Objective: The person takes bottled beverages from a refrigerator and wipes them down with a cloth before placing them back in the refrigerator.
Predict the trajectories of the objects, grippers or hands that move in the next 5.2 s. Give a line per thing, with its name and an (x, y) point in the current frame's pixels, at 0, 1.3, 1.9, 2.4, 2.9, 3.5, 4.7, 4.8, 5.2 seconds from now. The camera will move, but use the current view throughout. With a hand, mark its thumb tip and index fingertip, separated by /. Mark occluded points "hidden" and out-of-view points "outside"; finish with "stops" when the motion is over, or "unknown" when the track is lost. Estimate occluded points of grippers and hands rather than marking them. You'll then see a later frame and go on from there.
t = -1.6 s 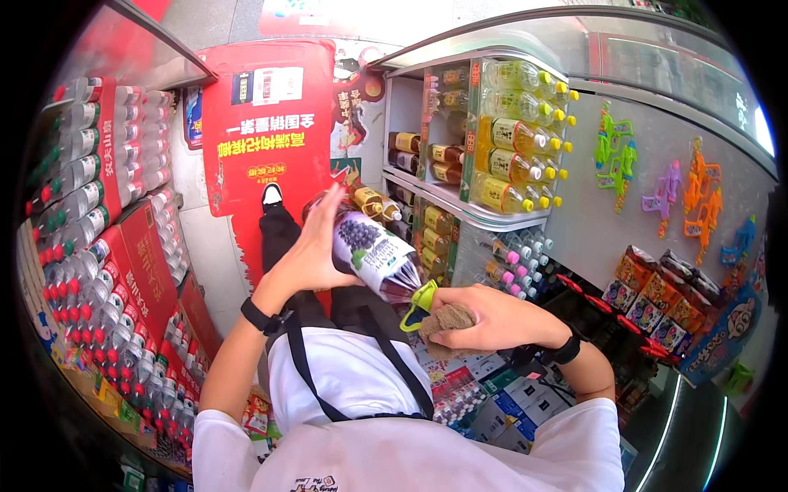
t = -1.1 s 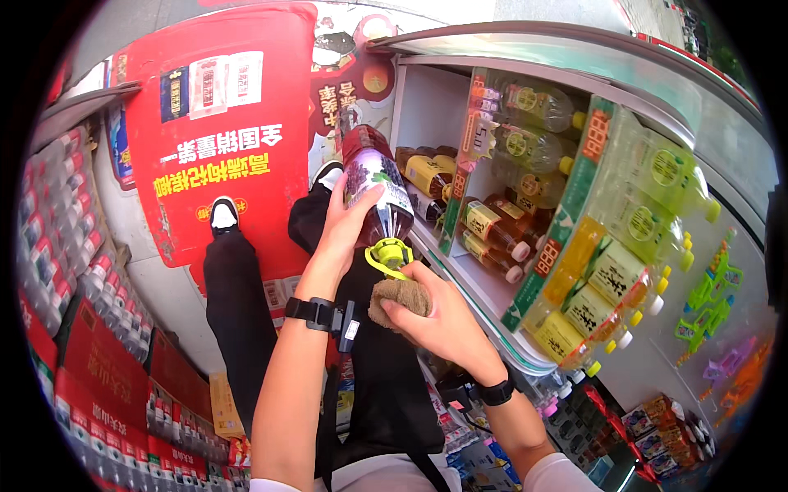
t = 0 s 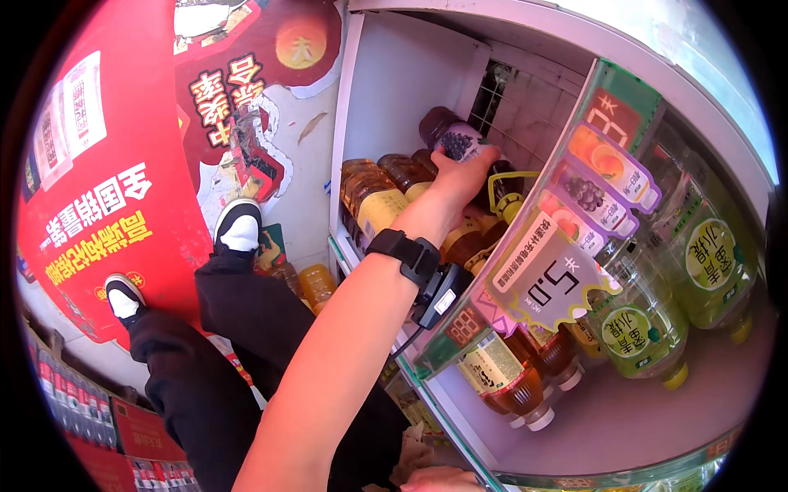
purple grape drink bottle: (465, 150) (502, 407) hidden hidden hidden hidden hidden hidden hidden
brown cloth: (412, 455) (310, 431) (288, 481) outside outside outside outside outside outside
yellow-labelled chrysanthemum tea bottle: (311, 344) (311, 344) (311, 344) (311, 344) (304, 443) outside outside outside outside
left hand: (496, 152)/(442, 154) outside/(156, 470) (252, 443)/(254, 425) (281, 352)/(283, 334) (290, 456)/(282, 450) outside outside outside outside
right hand: outside/(400, 487) (326, 429)/(315, 413) (293, 480)/(287, 471) outside/(244, 489) outside outside outside outside outside

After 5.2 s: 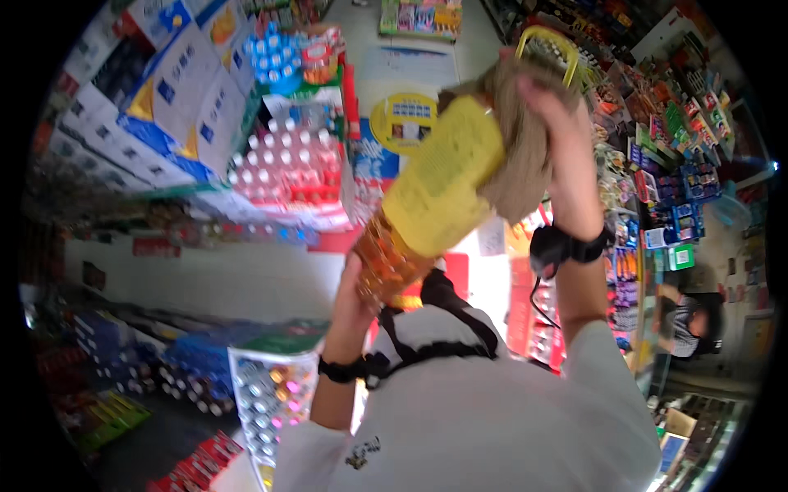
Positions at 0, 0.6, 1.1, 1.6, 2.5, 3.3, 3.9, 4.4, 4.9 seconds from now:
brown cloth: (520, 135) (573, 55) (604, 46) (594, 9) (600, 13) (668, 76) (673, 93) (630, 70) (617, 68)
yellow-labelled chrysanthemum tea bottle: (441, 191) (479, 104) (518, 87) (523, 36) (543, 44) (597, 78) (540, 105) (570, 73) (596, 60)
left hand: (346, 252)/(369, 232) (388, 152)/(396, 145) (441, 92)/(453, 105) (442, 33)/(449, 41) (492, 53)/(508, 72) (519, 75)/(539, 92) (505, 85)/(517, 98) (488, 60)/(507, 75) (508, 85)/(522, 96)
right hand: (525, 88)/(513, 60) (557, 53)/(555, 43) (604, 36)/(588, 22) (591, 5)/outside (602, 14)/(605, 15) (665, 83)/(675, 71) (652, 87)/(689, 72) (630, 69)/(645, 63) (622, 74)/(634, 63)

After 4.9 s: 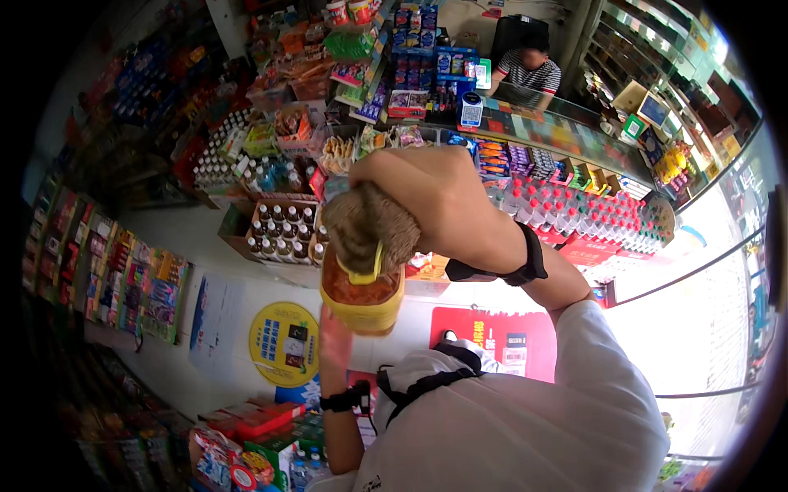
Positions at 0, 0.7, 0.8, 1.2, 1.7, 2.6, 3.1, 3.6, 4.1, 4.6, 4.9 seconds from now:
brown cloth: (369, 226) (448, 244) (456, 247) (504, 170) (489, 167) (476, 210) (474, 220) (426, 216) (463, 232) (543, 256) (609, 239)
yellow-labelled chrysanthemum tea bottle: (362, 285) (461, 260) (475, 251) (497, 248) (484, 232) (426, 290) (413, 270) (461, 241) (502, 266) (572, 275) (597, 278)
left hand: (321, 330)/(324, 297) (451, 259)/(441, 264) (459, 249)/(451, 260) (457, 242)/(468, 263) (452, 213)/(452, 239) (414, 293)/(403, 292) (387, 252)/(398, 259) (436, 219)/(443, 226) (488, 238)/(482, 242) (569, 235)/(555, 238) (587, 242)/(581, 247)
right hand: (376, 209)/(362, 174) (449, 232)/(446, 214) (456, 234)/(449, 218) (508, 157)/(494, 147) (507, 142)/(469, 135) (505, 187)/(472, 184) (503, 207)/(493, 181) (425, 222)/(411, 211) (469, 268)/(457, 238) (545, 269)/(541, 246) (616, 222)/(603, 219)

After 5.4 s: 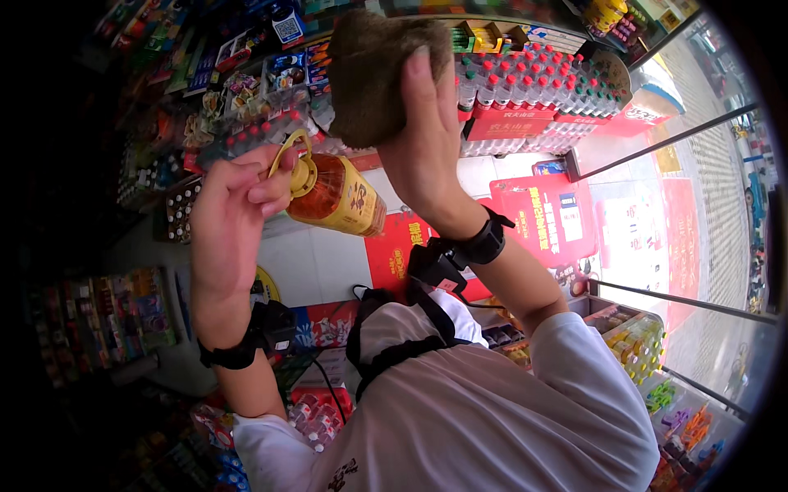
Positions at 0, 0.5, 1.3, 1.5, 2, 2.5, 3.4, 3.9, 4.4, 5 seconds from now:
brown cloth: (376, 74) (361, 206) (305, 198) (266, 196) (254, 218) (267, 255) (308, 222) (295, 205) (294, 201) (177, 201)
yellow-labelled chrysanthemum tea bottle: (335, 194) (344, 203) (288, 198) (253, 204) (271, 264) (289, 284) (268, 221) (249, 211) (239, 239) (179, 236)
left hand: (244, 161)/(291, 162) (277, 174)/(320, 166) (231, 188)/(256, 194) (198, 184)/(213, 212) (183, 236)/(195, 255) (213, 265)/(221, 276) (194, 189)/(238, 193) (123, 245)/(197, 139) (158, 170)/(220, 112) (164, 237)/(166, 196)
right hand: (424, 64)/(398, 40) (349, 161)/(332, 164) (301, 189)/(292, 168) (276, 179)/(256, 178) (238, 194)/(230, 215) (277, 296)/(258, 273) (278, 256)/(305, 177) (252, 217)/(285, 137) (254, 238)/(261, 174) (181, 267)/(157, 163)

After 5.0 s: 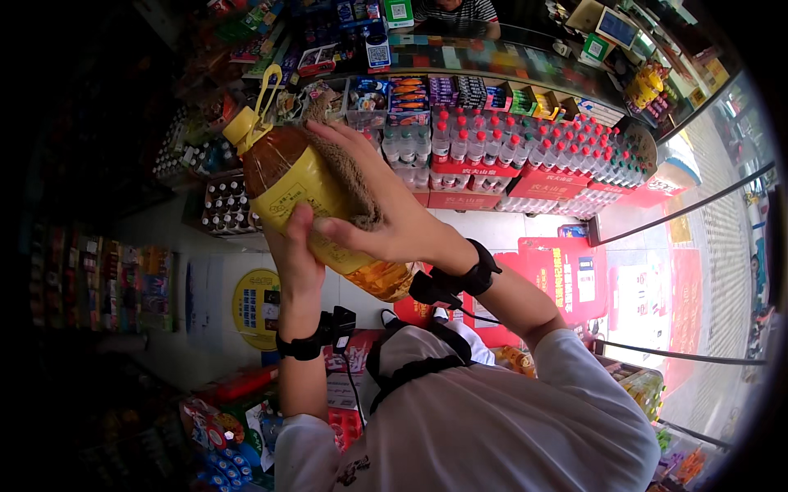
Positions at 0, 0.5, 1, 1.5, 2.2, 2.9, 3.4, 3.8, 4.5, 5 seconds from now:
brown cloth: (347, 170) (273, 204) (237, 219) (264, 257) (264, 241) (342, 263) (418, 163) (409, 230) (451, 326) (320, 167)
yellow-labelled chrysanthemum tea bottle: (318, 207) (285, 243) (266, 236) (230, 208) (197, 236) (281, 204) (369, 202) (388, 194) (353, 209) (329, 249)
left hand: (297, 202)/(290, 166) (226, 234)/(252, 192) (218, 227)/(236, 186) (195, 214)/(225, 191) (146, 269)/(165, 215) (225, 207)/(247, 168) (360, 222)/(354, 181) (368, 203)/(368, 178) (307, 232)/(329, 200) (294, 238)/(318, 211)
right hand: (326, 237)/(329, 125) (296, 278)/(250, 206) (249, 278)/(220, 185) (271, 306)/(240, 263) (262, 279)/(253, 217) (298, 281)/(302, 220) (381, 176)/(403, 99) (418, 269)/(392, 227) (488, 354)/(447, 350) (318, 199)/(278, 144)

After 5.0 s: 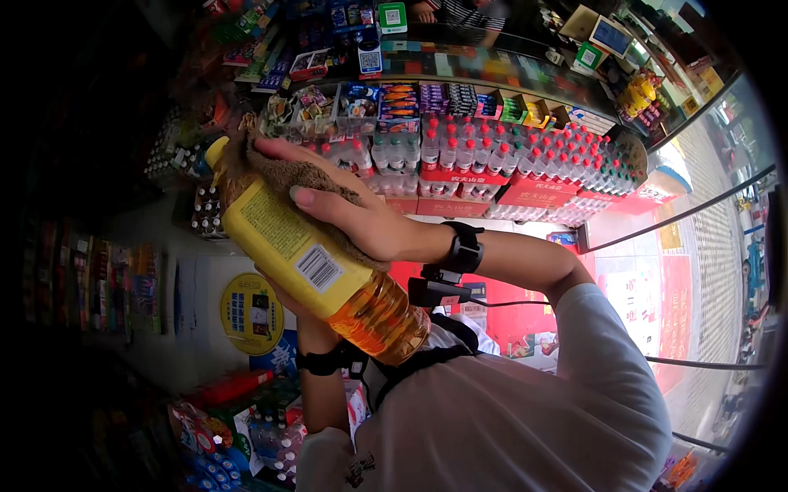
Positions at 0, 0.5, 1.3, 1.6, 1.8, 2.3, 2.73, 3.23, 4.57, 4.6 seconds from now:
brown cloth: (302, 178) (275, 240) (338, 297) (376, 293) (358, 217) (491, 155) (542, 155) (590, 244) (617, 375) (619, 375)
yellow-labelled chrysanthemum tea bottle: (314, 256) (271, 260) (273, 249) (298, 228) (310, 203) (458, 194) (493, 185) (539, 209) (605, 361) (606, 360)
left hand: (279, 245)/(304, 219) (262, 288)/(290, 272) (218, 246)/(249, 215) (237, 217)/(268, 188) (260, 200)/(288, 174) (466, 198)/(441, 168) (511, 222)/(469, 158) (536, 243)/(527, 175) (599, 343)/(583, 357) (599, 346)/(584, 358)
right hand: (299, 211)/(261, 155) (269, 269)/(265, 214) (294, 245)/(287, 265) (339, 220)/(321, 234) (349, 241)/(352, 187) (479, 176)/(478, 115) (545, 151)/(515, 130) (599, 233)/(605, 218) (622, 364)/(619, 366) (623, 365)/(620, 366)

